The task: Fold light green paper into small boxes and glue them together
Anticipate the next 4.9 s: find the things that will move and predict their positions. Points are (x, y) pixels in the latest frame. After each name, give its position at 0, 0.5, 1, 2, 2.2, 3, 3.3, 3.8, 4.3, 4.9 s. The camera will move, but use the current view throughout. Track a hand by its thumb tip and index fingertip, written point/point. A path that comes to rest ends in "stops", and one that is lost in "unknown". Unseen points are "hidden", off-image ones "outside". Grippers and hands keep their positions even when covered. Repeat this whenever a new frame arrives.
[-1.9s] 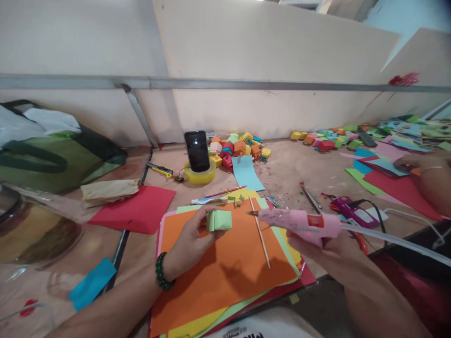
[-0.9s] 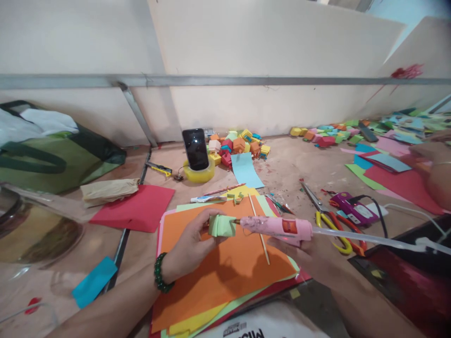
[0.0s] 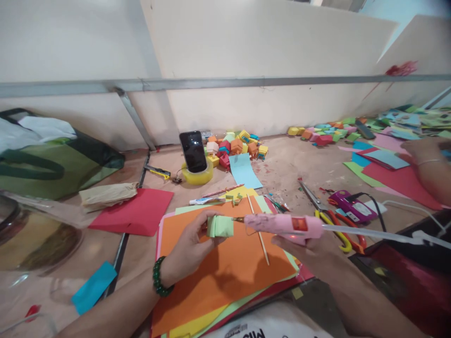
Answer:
light green paper box: (221, 226) (219, 224) (218, 222) (210, 212) (214, 216) (218, 227) (218, 228) (218, 229) (218, 230) (219, 224)
pink hot glue gun: (290, 226) hidden hidden (294, 184) stops
small light green paper strip: hidden hidden hidden (242, 197) (245, 202) (231, 213) (231, 219) (232, 219) (232, 220) (229, 221)
wooden skewer: (258, 230) (258, 230) (258, 230) (258, 230) (258, 230) (272, 270) (290, 291) (296, 291) (296, 291) (284, 275)
left hand: (227, 232)/(225, 222) (224, 229)/(220, 217) (222, 229)/(218, 216) (216, 218)/(212, 206) (219, 223)/(216, 212) (218, 231)/(221, 219) (218, 230)/(223, 220) (216, 233)/(222, 221) (218, 234)/(223, 223) (226, 232)/(221, 218)

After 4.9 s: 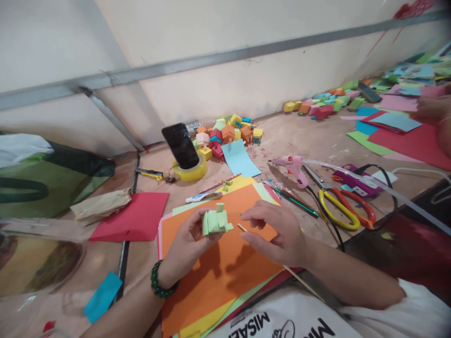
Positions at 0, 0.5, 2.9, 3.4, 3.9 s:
light green paper box: (215, 223) (218, 228) (197, 202) (199, 205) (197, 161)
small light green paper strip: (225, 217) (231, 225) (211, 216) (216, 218) hidden
wooden skewer: (288, 269) (297, 278) (278, 261) stops
left hand: (222, 230)/(217, 215) (224, 235)/(222, 219) (200, 214)/(200, 193) (206, 215)/(202, 189) (207, 166)/(195, 153)
right hand: (243, 233)/(241, 224) (236, 229)/(233, 238) unknown

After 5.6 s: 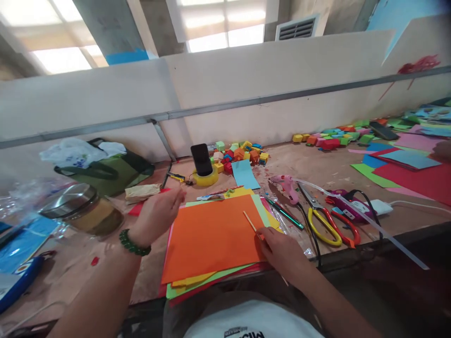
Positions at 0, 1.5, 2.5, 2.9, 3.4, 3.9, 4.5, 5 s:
wooden skewer: (262, 238) (281, 230) (281, 230) (281, 230) (281, 230) (281, 230) hidden hidden
orange paper sheet: (214, 235) (220, 243) (219, 253) (220, 301) (222, 291) (214, 249) (215, 238) (208, 224)
left hand: (185, 195)/(182, 204) (218, 272)/(237, 267) (191, 289)/(201, 285) (181, 317)/(194, 316) (181, 314)/(195, 307) (186, 266)/(178, 283) (190, 251)/(190, 229) (190, 213)/(192, 207)
right hand: (264, 238)/(258, 237) (264, 279)/(244, 270) (252, 252)/(252, 249) outside/(266, 327) (228, 278)/(232, 277) (241, 245)/(242, 235) (233, 228)/(237, 213) (226, 207)/(230, 199)

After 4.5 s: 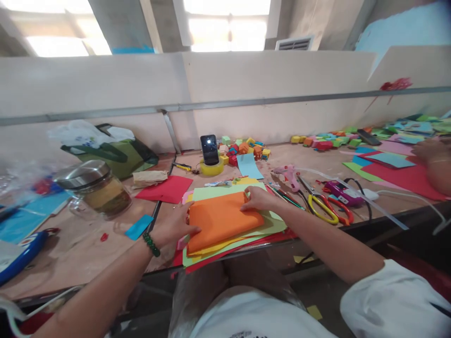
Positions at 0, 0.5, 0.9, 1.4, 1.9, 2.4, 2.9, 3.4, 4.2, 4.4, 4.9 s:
orange paper sheet: (223, 220) (219, 204) (221, 203) (222, 199) (225, 216) (224, 209) (221, 193) stops
left hand: (201, 228)/(199, 210) (204, 191)/(203, 189) (204, 191)/(203, 191) (203, 190)/(201, 194) (208, 214)/(197, 215) (210, 203)/(206, 199) (203, 189)/(199, 186) (201, 189)/(197, 188) (196, 188)/(191, 189) stops
right hand: (241, 210)/(243, 198) (237, 188)/(238, 184) (237, 189)/(241, 183) (238, 183)/(241, 180) (240, 210)/(243, 194) (236, 196)/(242, 188) (237, 188)/(238, 181) (241, 181)/(240, 182) (245, 179)/(245, 183) stops

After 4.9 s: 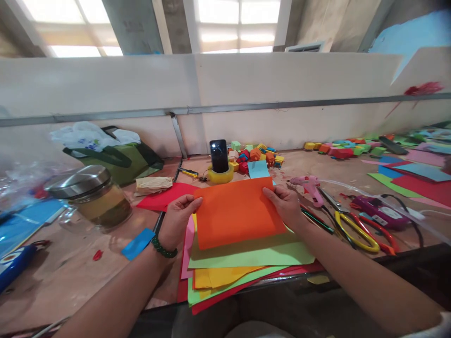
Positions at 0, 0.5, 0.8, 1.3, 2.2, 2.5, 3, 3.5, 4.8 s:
orange paper sheet: (237, 213) (237, 213) (236, 214) (238, 214) (237, 215) (237, 215) (236, 215) (238, 216) (237, 228)
left hand: (207, 200)/(196, 202) (204, 198)/(196, 201) (203, 200)/(196, 202) (206, 201)/(196, 202) (203, 199)/(195, 200) (205, 199)/(194, 201) (206, 199)/(196, 199) (204, 200)/(197, 200) (209, 215)/(208, 212)
right hand: (261, 190)/(265, 199) (264, 188)/(271, 200) (265, 190)/(270, 200) (263, 190)/(267, 201) (265, 190)/(269, 200) (265, 190)/(272, 201) (265, 189)/(272, 201) (266, 190)/(271, 201) (258, 209)/(266, 213)

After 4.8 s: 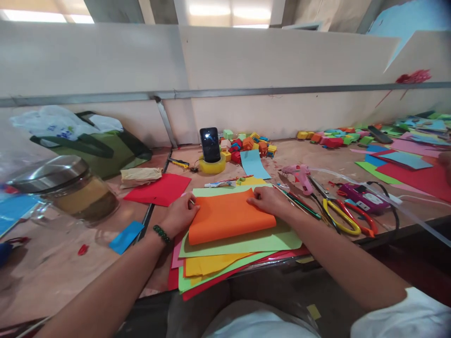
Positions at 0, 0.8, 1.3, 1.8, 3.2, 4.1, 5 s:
left hand: (200, 206)/(199, 202) (231, 219)/(229, 212) (235, 235)/(234, 209) (233, 221)/(235, 207) (232, 226)/(234, 207) (191, 267)/(207, 258) (181, 278)/(203, 259)
right hand: (249, 198)/(257, 202) (250, 204)/(253, 184) (245, 243)/(234, 242) (256, 245)/(238, 242) (289, 243)/(280, 252) (260, 245)/(254, 255) (278, 243)/(263, 246)

